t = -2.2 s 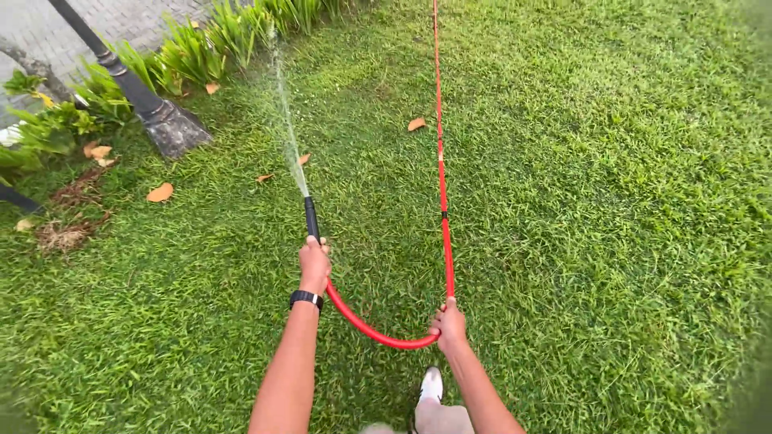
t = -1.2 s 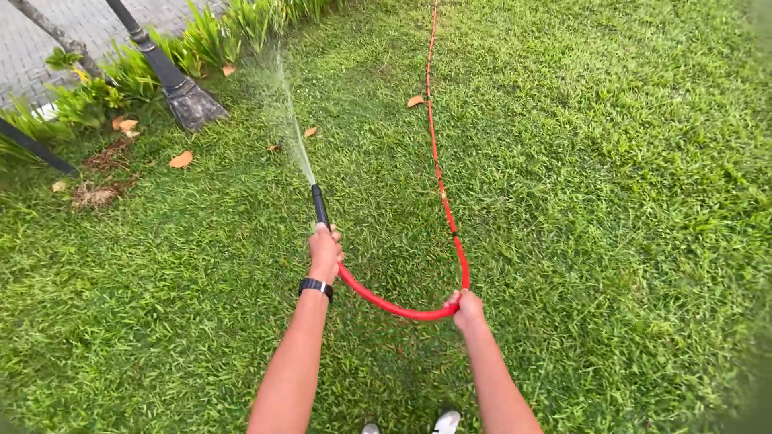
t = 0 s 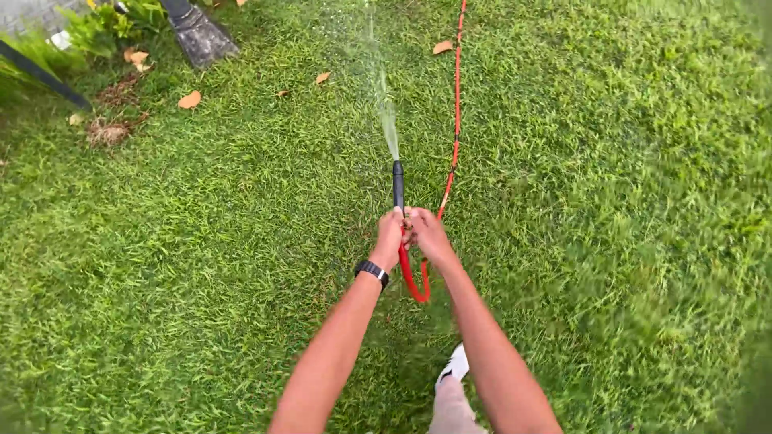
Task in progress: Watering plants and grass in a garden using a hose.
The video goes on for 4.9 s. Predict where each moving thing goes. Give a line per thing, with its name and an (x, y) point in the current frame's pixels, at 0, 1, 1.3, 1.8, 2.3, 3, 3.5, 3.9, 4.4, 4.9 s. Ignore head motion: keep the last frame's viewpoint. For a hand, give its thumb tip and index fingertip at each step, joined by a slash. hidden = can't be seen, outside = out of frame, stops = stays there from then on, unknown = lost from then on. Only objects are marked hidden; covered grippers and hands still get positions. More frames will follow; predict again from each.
red garden hose with black nozzle: (399, 193) (436, 102) (399, 62) outside outside outside outside outside outside outside
left hand: (396, 209)/(407, 215) (342, 151)/(354, 157) (302, 107)/(314, 113) (239, 10)/(250, 15) outside outside outside outside outside outside
right hand: (411, 213)/(403, 217) (445, 104)/(431, 115) (411, 55)/(398, 66) outside outside outside outside outside outside outside

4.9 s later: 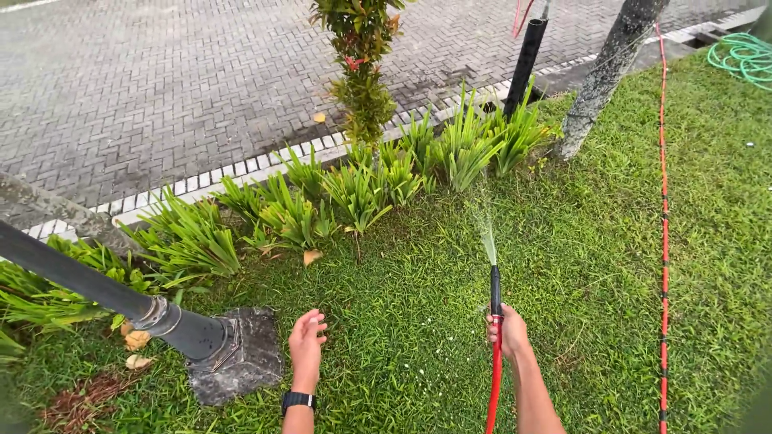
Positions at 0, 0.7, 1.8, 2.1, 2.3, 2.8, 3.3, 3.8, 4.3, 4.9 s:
red garden hose with black nozzle: (496, 293) (465, 294) (442, 313) (457, 313) (457, 316) (435, 303) (436, 285) (416, 312) (403, 338) (388, 389)
left hand: (314, 320)/(318, 311) (337, 322)/(335, 309) (294, 347)/(286, 335) (290, 352)/(284, 340) (289, 353)/(285, 340) (285, 357)/(280, 344) (279, 353)/(277, 342) (266, 356)/(268, 344) (234, 408)/(237, 394) outside
right hand: (503, 303)/(487, 303) (470, 308)/(465, 303) (448, 323)/(444, 329) (457, 325)/(455, 335) (458, 328)/(455, 334) (447, 313)/(442, 318) (437, 303)/(434, 300) (421, 326)/(421, 319) (406, 355)/(406, 345) (390, 413)/(388, 402)

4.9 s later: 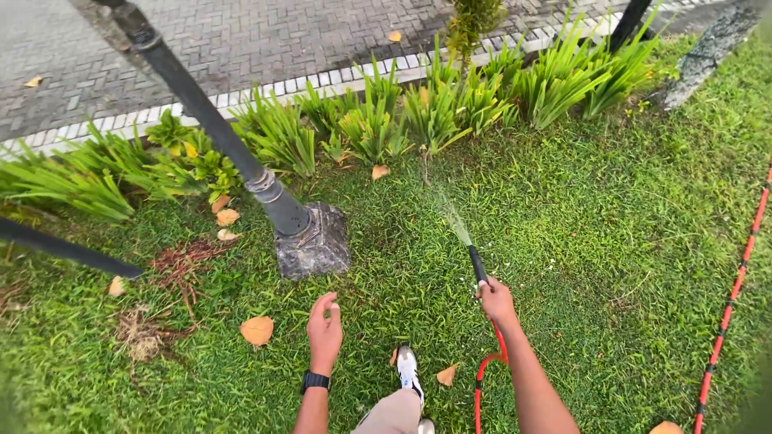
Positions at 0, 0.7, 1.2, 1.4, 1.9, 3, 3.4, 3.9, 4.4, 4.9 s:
red garden hose with black nozzle: (478, 265) (424, 282) (407, 284) (413, 285) (474, 284) (481, 286) (456, 272) (416, 254) (439, 257) (451, 273)
left hand: (335, 304)/(335, 293) (285, 337)/(284, 324) (247, 342)/(248, 329) (249, 341)/(248, 327) (308, 319)/(307, 305) (437, 250)/(437, 239) (443, 212)/(444, 205) (412, 190)/(419, 188) (371, 195)/(375, 190) (339, 223)/(340, 213)
right hand: (479, 284)/(476, 277) (430, 300)/(427, 290) (407, 301)/(405, 295) (416, 301)/(415, 293) (472, 299)/(469, 297) (486, 311)/(487, 294) (458, 295)/(460, 280) (418, 274)/(421, 259) (435, 274)/(440, 267) (450, 289)/(450, 283)

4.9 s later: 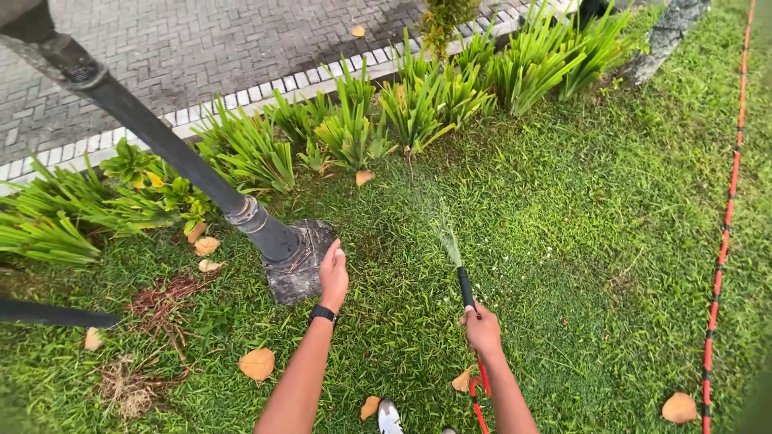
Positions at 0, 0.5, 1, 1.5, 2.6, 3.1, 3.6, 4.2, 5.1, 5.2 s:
red garden hose with black nozzle: (466, 289) (468, 300) (458, 306) (429, 321) (289, 381) outside outside outside outside outside
left hand: (340, 252)/(338, 240) (328, 307)/(322, 293) (319, 352)/(303, 336) (289, 388)/(271, 374) outside outside outside outside outside outside
right hand: (468, 307)/(466, 299) (475, 316)/(470, 312) (468, 323)/(464, 314) (442, 338)/(436, 326) (299, 405)/(296, 387) outside outside outside outside outside

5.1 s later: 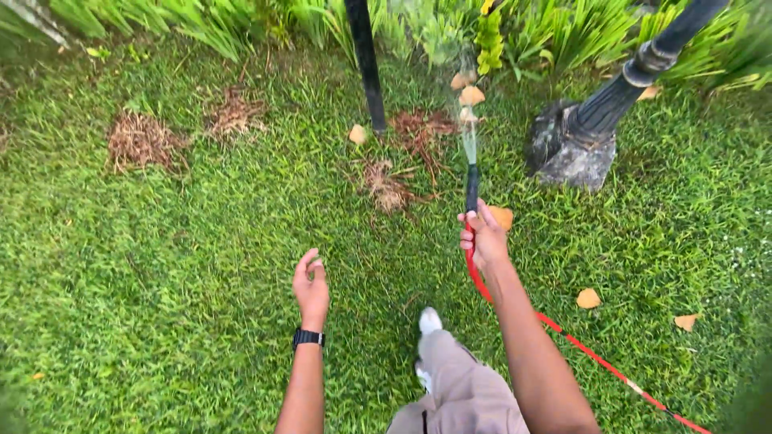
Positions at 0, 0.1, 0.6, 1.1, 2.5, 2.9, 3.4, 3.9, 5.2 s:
red garden hose with black nozzle: (472, 192) (458, 182) (444, 157) (411, 132) (328, 122) (411, 122) (458, 133) (457, 124) (486, 144)
left hand: (319, 264)/(315, 251) (321, 252)/(318, 238) (297, 181)/(294, 167) (288, 157)/(285, 144) (194, 130)/(193, 120) (232, 125)/(231, 115) (293, 114)/(293, 104) (301, 100)/(301, 91) (351, 116)/(356, 108)
right hand: (470, 215)/(476, 197) (458, 206)/(464, 189) (439, 174)/(447, 163) (405, 150)/(415, 138) (326, 137)/(337, 126) (402, 138)/(413, 130) (454, 148)/(465, 142) (449, 144)/(464, 135) (475, 164)/(491, 158)

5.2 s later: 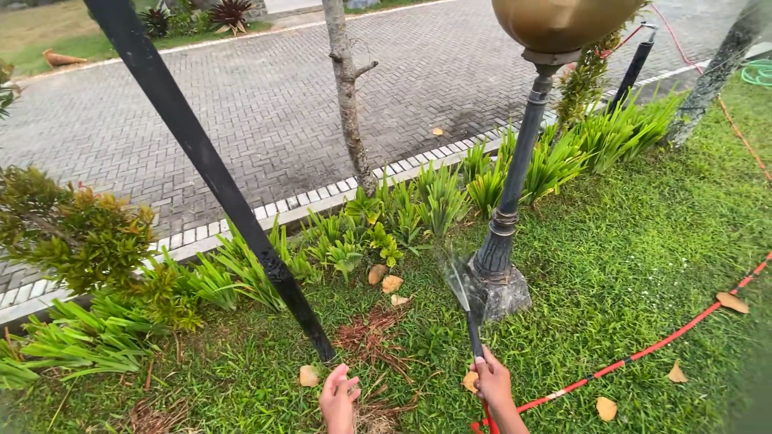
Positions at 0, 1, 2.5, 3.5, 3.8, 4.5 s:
red garden hose with black nozzle: (474, 336) (505, 333) (491, 340) (469, 342) (470, 335) (438, 374)
left hand: (345, 377)/(343, 365) (364, 371)/(361, 358) (352, 384)/(350, 373) (357, 381)/(357, 371) (357, 390)/(354, 376) outside
right hand: (480, 359)/(484, 345) (508, 355)/(510, 339) (491, 354)/(485, 347) (477, 357)/(470, 356) (474, 352)/(470, 341) (456, 389)/(446, 377)

